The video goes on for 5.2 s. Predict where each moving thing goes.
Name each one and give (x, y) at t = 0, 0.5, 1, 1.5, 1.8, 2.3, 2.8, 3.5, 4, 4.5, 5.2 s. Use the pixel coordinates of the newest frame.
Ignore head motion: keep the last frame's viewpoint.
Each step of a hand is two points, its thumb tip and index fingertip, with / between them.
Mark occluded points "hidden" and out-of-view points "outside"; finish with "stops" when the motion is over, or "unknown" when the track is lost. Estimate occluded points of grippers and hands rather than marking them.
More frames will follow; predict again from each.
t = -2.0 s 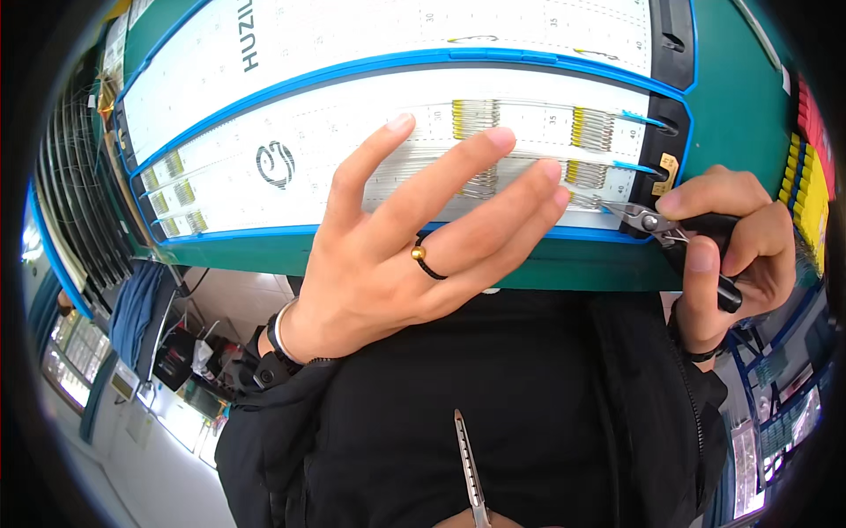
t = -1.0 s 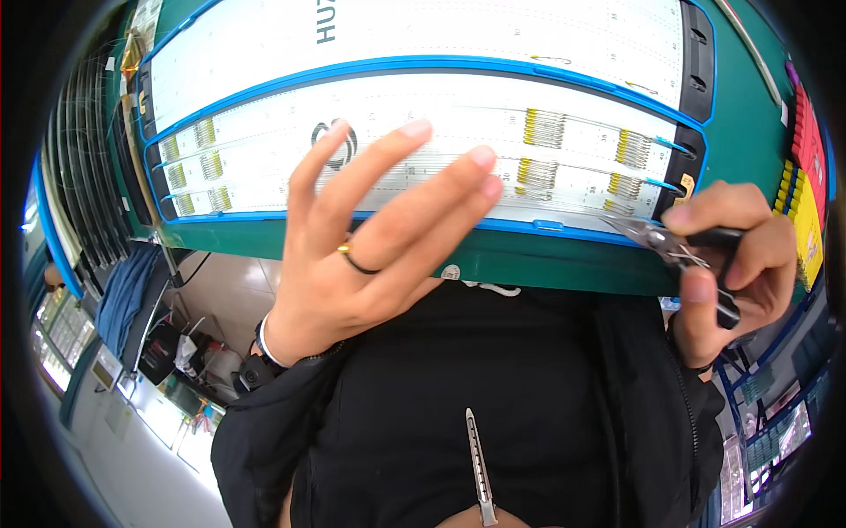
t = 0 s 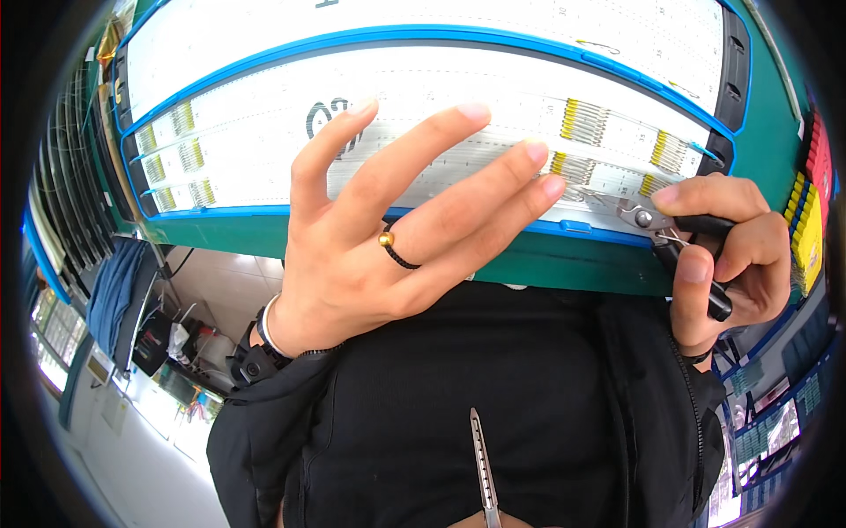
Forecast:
black-handled pliers: (665, 231) (656, 229) (655, 233) (658, 230) (657, 228) (731, 250) (699, 236) (707, 240) (708, 244) (705, 244) (718, 242)
left hand: (478, 229)/(533, 188) (479, 230)/(524, 186) (481, 227)/(516, 187) (476, 223)/(517, 186) (471, 219)/(519, 187) (457, 238)/(494, 180) (527, 242)/(564, 190) (529, 237)/(565, 194) (530, 264)/(584, 233) (538, 253)/(577, 202) (570, 254)/(614, 196)
right hand: (681, 246)/(720, 266) (665, 248)/(713, 264) (652, 278)/(712, 267) (647, 285)/(715, 261) (645, 282)/(710, 261) (752, 273)/(772, 263) (701, 246)/(743, 258) (717, 259)/(750, 257) (717, 266)/(751, 258) (710, 270)/(747, 260) (734, 264)/(753, 268)

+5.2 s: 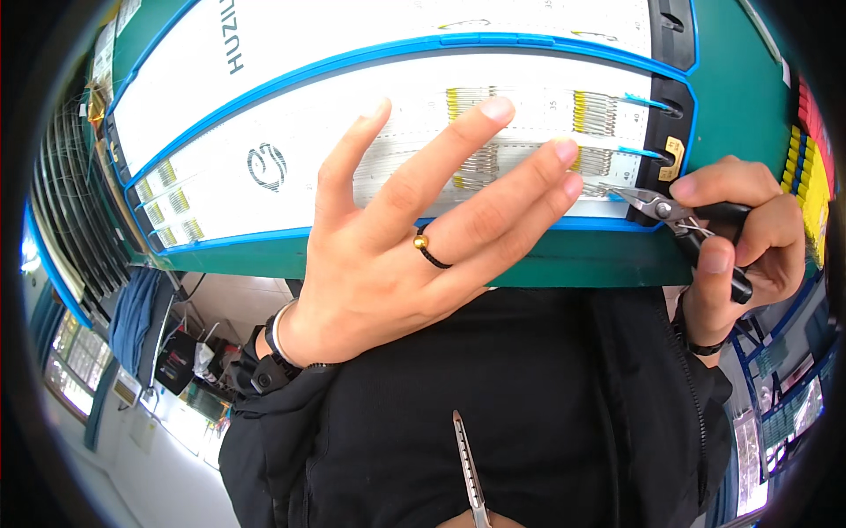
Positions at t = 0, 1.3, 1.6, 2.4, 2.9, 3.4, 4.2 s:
black-handled pliers: (683, 219) (644, 237) (641, 237) (663, 229) (658, 229) (660, 236) (669, 229)
left hand: (524, 250)/(552, 184) (493, 263)/(503, 204) (491, 264)/(512, 209) (505, 263)/(531, 201) (503, 266)/(516, 204) (502, 262)/(520, 210) (511, 263)/(539, 206)
right hand: (702, 243)/(737, 244) (640, 288)/(699, 254) (635, 293)/(696, 253) (678, 258)/(717, 249) (659, 264)/(715, 251) (670, 257)/(717, 256) (690, 237)/(723, 253)

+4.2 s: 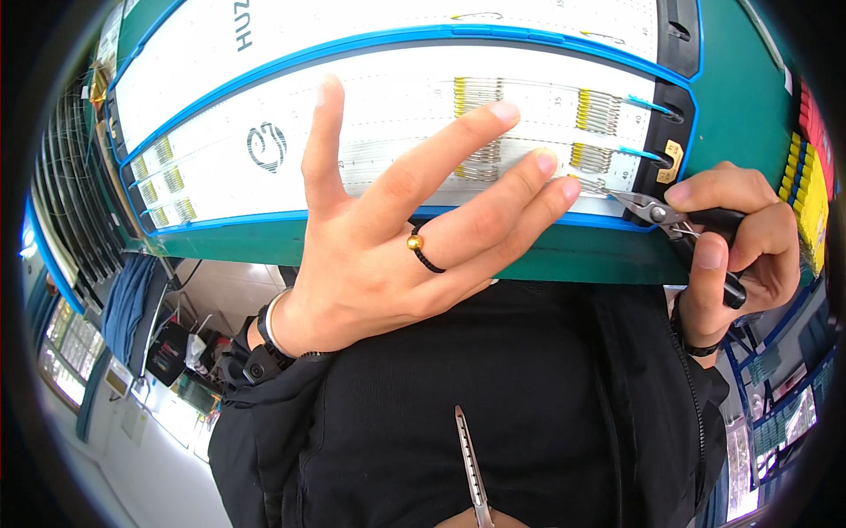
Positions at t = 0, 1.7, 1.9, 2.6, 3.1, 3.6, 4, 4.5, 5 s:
black-handled pliers: (678, 223) (671, 226) (669, 227) (673, 224) (684, 221) (716, 219) (721, 221) (721, 219) (656, 179)
blue and white fishing rig case: (352, 42) (352, 42) (352, 42) (352, 42) (352, 42) (352, 42) (352, 42) (352, 42) (337, 28)
left hand: (516, 254)/(548, 196) (508, 252)/(536, 190) (501, 253)/(531, 192) (480, 268)/(541, 191) (518, 319)/(553, 238) outside (299, 526)/outside outside/(462, 516) (353, 189)/(419, 106)
right hand: (700, 231)/(730, 250) (678, 236)/(726, 251) (672, 232)/(726, 251) (668, 239)/(726, 247) (687, 236)/(736, 244) (730, 236)/(759, 235) (745, 264)/(762, 234) (750, 261)/(762, 228) (631, 212)/(728, 201)

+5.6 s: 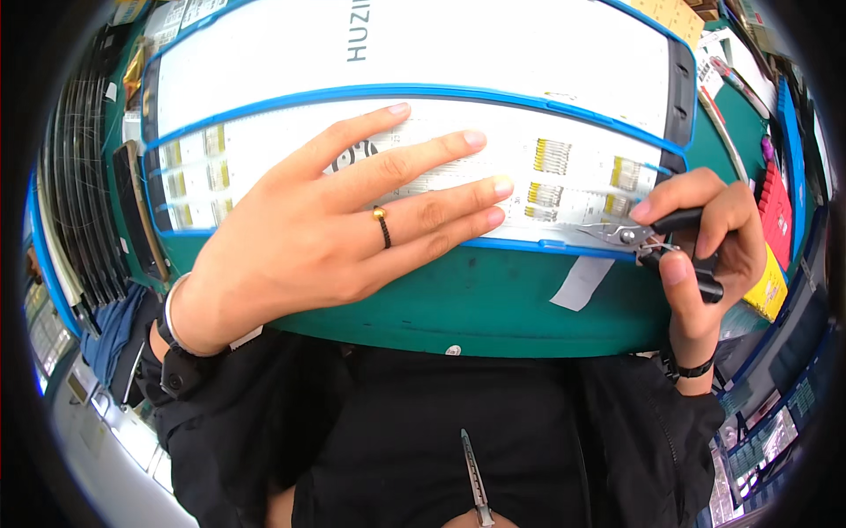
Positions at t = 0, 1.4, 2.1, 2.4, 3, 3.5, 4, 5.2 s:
black-handled pliers: (649, 244) (644, 250) (635, 244) stops
blue and white fishing rig case: (426, 91) (449, 83) stops
left hand: (415, 228)/(474, 211) (443, 215)/(513, 208) (427, 209)/(509, 206) (417, 208)/(503, 209) (427, 221)/(502, 208) (421, 218)/(502, 210) (430, 220)/(510, 208) (423, 217)/(490, 209)
right hand: (677, 254)/(713, 244) (652, 280)/(699, 271) (652, 264)/(687, 268) (643, 260)/(679, 264) (637, 263)/(684, 266) (637, 269)/(687, 259) (650, 259)/(688, 261) (635, 276)/(687, 262)

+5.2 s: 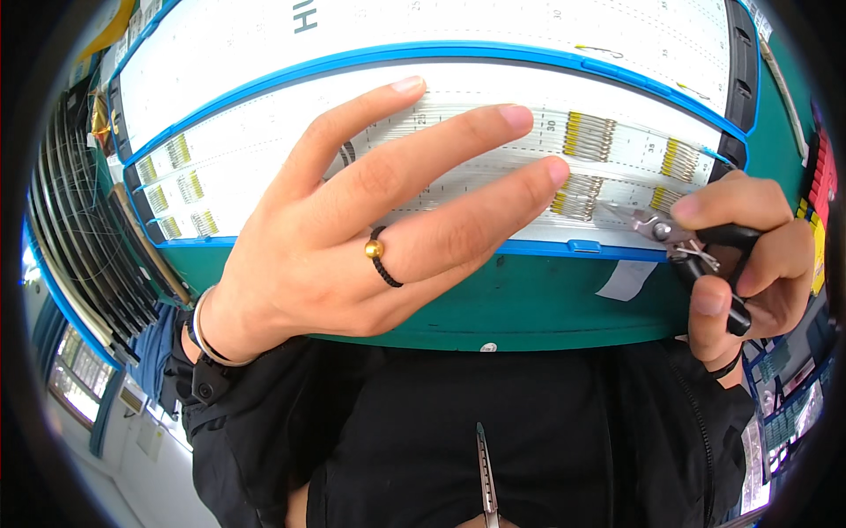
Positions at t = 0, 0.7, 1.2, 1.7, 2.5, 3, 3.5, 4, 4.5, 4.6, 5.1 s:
left hand: (434, 212)/(511, 200) (424, 225)/(539, 197) (443, 212)/(537, 196) (446, 212)/(537, 194) (430, 226)/(525, 186) (432, 218)/(536, 188) (439, 216)/(531, 192) (425, 230)/(518, 184) (421, 232)/(529, 190) (419, 232)/(529, 191) (430, 234)/(531, 188)
right hand: (684, 295)/(743, 274) (700, 276)/(744, 279) (697, 269)/(739, 276) (685, 271)/(737, 274) (679, 286)/(744, 264) (704, 270)/(743, 270) (681, 278)/(738, 267) (680, 277)/(743, 267) (707, 258)/(744, 271) (715, 256)/(745, 270) (678, 288)/(748, 267)

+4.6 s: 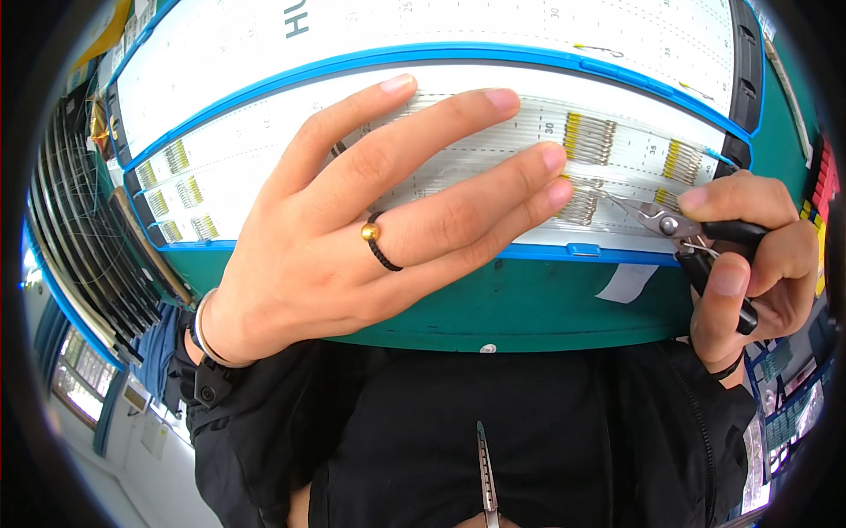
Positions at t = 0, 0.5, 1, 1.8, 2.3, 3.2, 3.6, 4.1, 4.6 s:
left hand: (418, 236)/(530, 194) (429, 237)/(532, 191) (428, 230)/(526, 187) (431, 238)/(527, 183) (436, 240)/(534, 186) (427, 245)/(525, 188) (442, 253)/(528, 186) (442, 251)/(529, 189) (444, 239)/(530, 196)
right hand: (720, 262)/(749, 275) (682, 294)/(752, 272) (699, 278)/(746, 271) (688, 281)/(749, 265) (712, 268)/(751, 271) (693, 290)/(751, 268) (685, 293)/(750, 262) (714, 273)/(753, 267) (683, 275)/(747, 261)

